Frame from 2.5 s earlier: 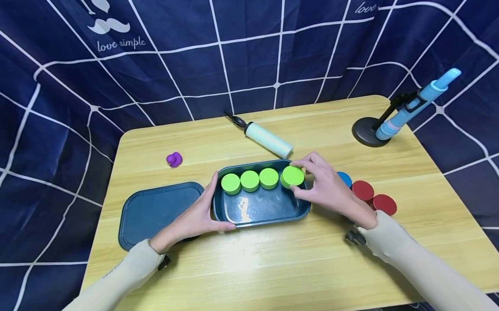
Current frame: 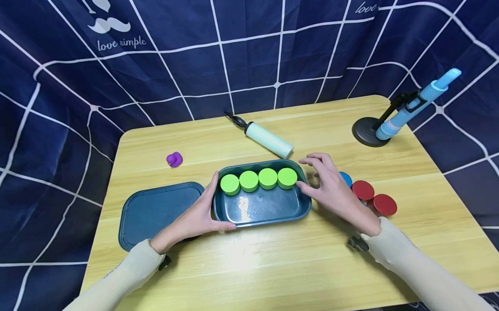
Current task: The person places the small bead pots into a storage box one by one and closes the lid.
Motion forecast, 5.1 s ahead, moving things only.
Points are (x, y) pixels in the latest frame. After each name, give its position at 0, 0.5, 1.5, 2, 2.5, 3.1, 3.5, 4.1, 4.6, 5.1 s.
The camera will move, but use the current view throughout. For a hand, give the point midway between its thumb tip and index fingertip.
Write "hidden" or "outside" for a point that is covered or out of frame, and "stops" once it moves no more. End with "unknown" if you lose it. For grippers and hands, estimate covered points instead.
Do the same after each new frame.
red bead pot: (384, 206) (384, 206) (384, 206) (384, 206) (386, 206) (388, 203) (394, 195) (383, 181) (362, 170) (328, 165)
right hand: (307, 172) (334, 174) (385, 195) (395, 201) (392, 206) (397, 204) (401, 196) (392, 180) (371, 168) (336, 164)

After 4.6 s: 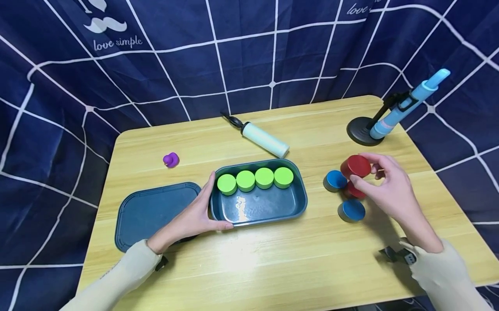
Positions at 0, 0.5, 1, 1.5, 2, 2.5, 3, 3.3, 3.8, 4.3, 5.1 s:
red bead pot: (356, 168) (324, 163) (291, 174) (265, 187) (243, 198) (236, 202) (230, 205) stops
right hand: (365, 166) (331, 162) (298, 174) (270, 189) (249, 200) (241, 205) (236, 207) (235, 208) (241, 200) (262, 186) (307, 175)

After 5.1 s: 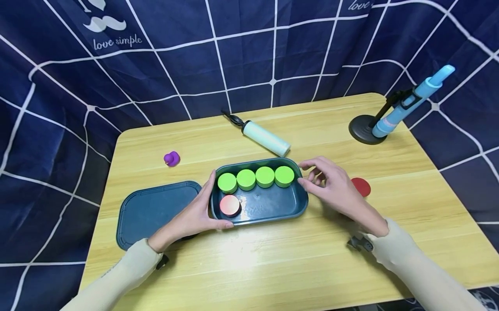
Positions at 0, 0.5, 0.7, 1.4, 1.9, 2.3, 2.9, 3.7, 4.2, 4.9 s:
red bead pot: (361, 187) (361, 187) (361, 187) (361, 187) (360, 186) (366, 183) (366, 175) (343, 162) (313, 162) (275, 182)
right hand: (308, 174) (339, 172) (350, 175) (368, 182) (365, 184) (374, 182) (375, 174) (349, 160) (320, 161) (280, 182)

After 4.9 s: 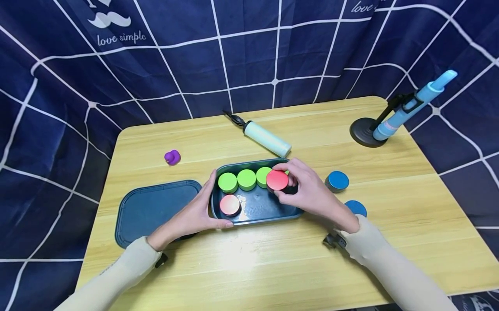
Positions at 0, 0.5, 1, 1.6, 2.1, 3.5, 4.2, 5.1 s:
red bead pot: (277, 181) (260, 193) (252, 199) stops
right hand: (281, 182) (264, 196) (257, 202) (254, 204) (259, 201) (324, 172) (349, 175) (349, 179)

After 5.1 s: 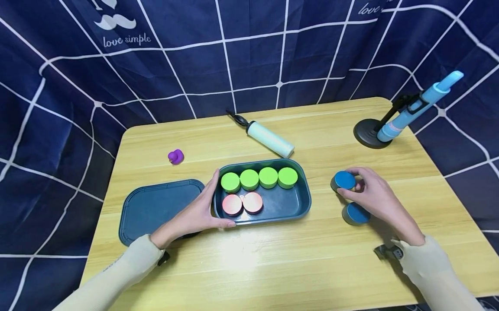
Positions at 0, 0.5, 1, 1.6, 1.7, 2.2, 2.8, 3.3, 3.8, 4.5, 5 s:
blue bead pot: (343, 181) (346, 177) (337, 171) (313, 174) (308, 174) (284, 188) (273, 197) stops
right hand: (352, 181) (354, 177) (345, 172) (319, 174) (314, 176) (291, 190) (280, 198) (280, 200) (279, 200) (284, 197) (304, 189)

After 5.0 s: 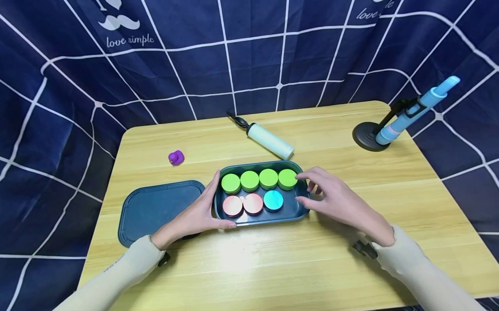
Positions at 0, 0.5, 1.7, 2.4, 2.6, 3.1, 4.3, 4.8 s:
blue bead pot: (355, 211) (355, 211) (359, 213) (361, 203) (363, 198) (350, 180) (300, 186) (292, 193)
right hand: (304, 190) (334, 189) (363, 214) (367, 203) (367, 198) (355, 181) (310, 187) (301, 195)

